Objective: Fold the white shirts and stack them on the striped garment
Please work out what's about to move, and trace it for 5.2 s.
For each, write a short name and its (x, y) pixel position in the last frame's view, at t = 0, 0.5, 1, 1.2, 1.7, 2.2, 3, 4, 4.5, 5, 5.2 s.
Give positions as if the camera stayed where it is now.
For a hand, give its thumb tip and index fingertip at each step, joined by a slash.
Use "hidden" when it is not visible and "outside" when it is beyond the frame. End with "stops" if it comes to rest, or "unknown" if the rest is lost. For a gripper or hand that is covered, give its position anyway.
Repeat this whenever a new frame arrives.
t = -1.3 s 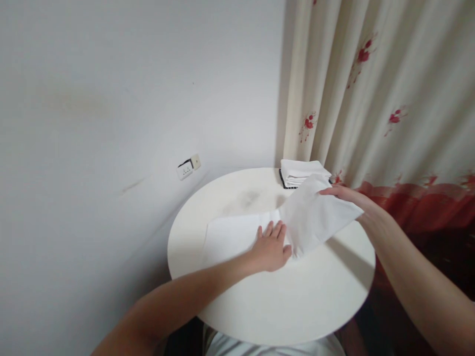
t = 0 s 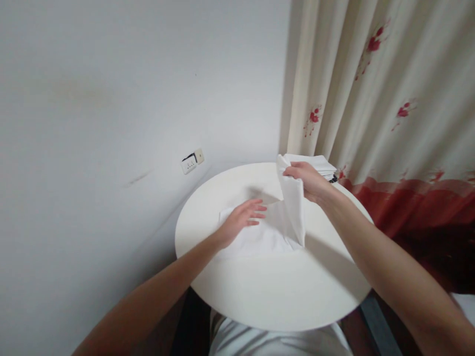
white shirt: (276, 225) (256, 228) (251, 228) (250, 230) (248, 230) (248, 235) (249, 230) (249, 230) (249, 230) (245, 229) (253, 214)
left hand: (258, 208)/(265, 205) (238, 213)/(239, 211) (230, 227)/(234, 214) (227, 226)/(224, 209) (217, 224)/(216, 207) (240, 228)/(243, 216) (235, 224)/(233, 211) (235, 224)/(233, 211) (223, 218)/(219, 213) (230, 228)/(230, 225) (237, 208)/(229, 196)
right hand: (281, 177)/(281, 175) (237, 214)/(233, 213) (264, 210)/(266, 198) (263, 211)/(264, 198) (262, 215)/(263, 202) (259, 217)/(257, 205) (274, 240)/(266, 216) (260, 213)/(258, 201) (280, 216)/(279, 218) (267, 225)/(268, 224) (279, 210)/(274, 210)

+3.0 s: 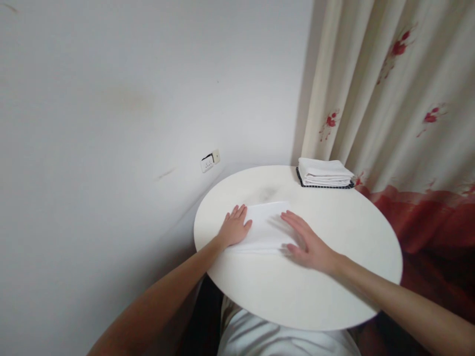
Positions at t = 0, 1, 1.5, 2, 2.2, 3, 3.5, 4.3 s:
white shirt: (263, 228) (263, 228) (263, 228) (260, 225) (269, 212) (328, 155) (325, 160) (323, 149)
left hand: (250, 221)/(247, 208) (250, 221)/(248, 209) (239, 213)/(235, 209) (247, 223)/(246, 221) (254, 204)/(246, 193) (311, 154)/(308, 148) (309, 157)/(307, 151) (286, 170)/(282, 163)
right hand: (289, 238)/(282, 214) (275, 212)/(272, 200) (296, 216)/(294, 218) (283, 223)/(283, 223) (295, 209)/(290, 209) (343, 153)/(341, 157) (341, 156)/(343, 156) (323, 150)/(322, 142)

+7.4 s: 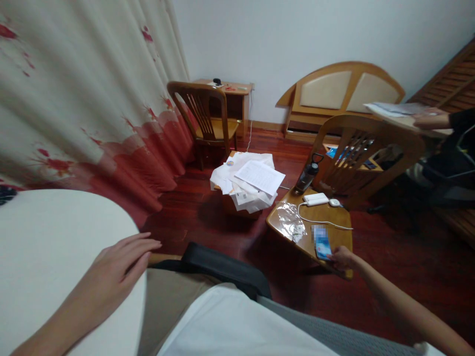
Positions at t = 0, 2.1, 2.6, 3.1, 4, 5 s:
right hand: (323, 256)/(333, 257) (263, 165)/(258, 165) unknown

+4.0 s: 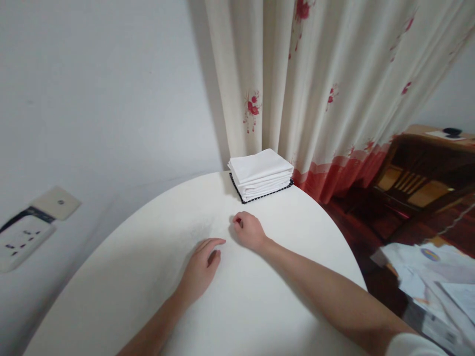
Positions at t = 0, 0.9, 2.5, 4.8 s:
white shirt: (260, 166) (260, 166) (260, 166) (248, 277)
left hand: (218, 251)/(225, 243) (215, 252)/(223, 245) (137, 248)/(138, 240) (211, 219)/(189, 190)
right hand: (236, 224)/(233, 224) (248, 211)/(240, 208) (224, 215)/(221, 212) (247, 240)/(246, 242)

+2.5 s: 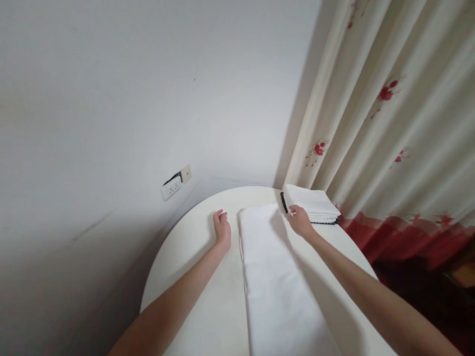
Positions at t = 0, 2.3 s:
white shirt: (275, 282) (296, 270)
left hand: (223, 215)/(223, 211) (286, 215)/(274, 192)
right hand: (284, 218)/(283, 215) (299, 242)/(295, 244)

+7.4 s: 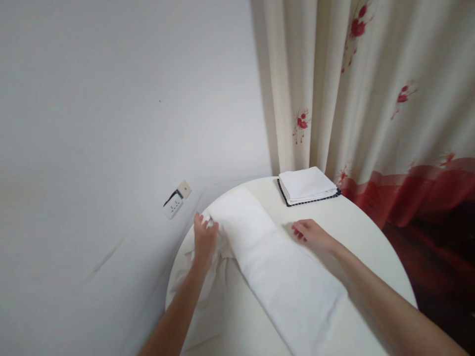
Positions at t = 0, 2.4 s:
white shirt: (278, 272) (282, 283)
left hand: (220, 222)/(208, 211) (254, 252)/(253, 234)
right hand: (293, 225)/(292, 234) (268, 248)/(266, 245)

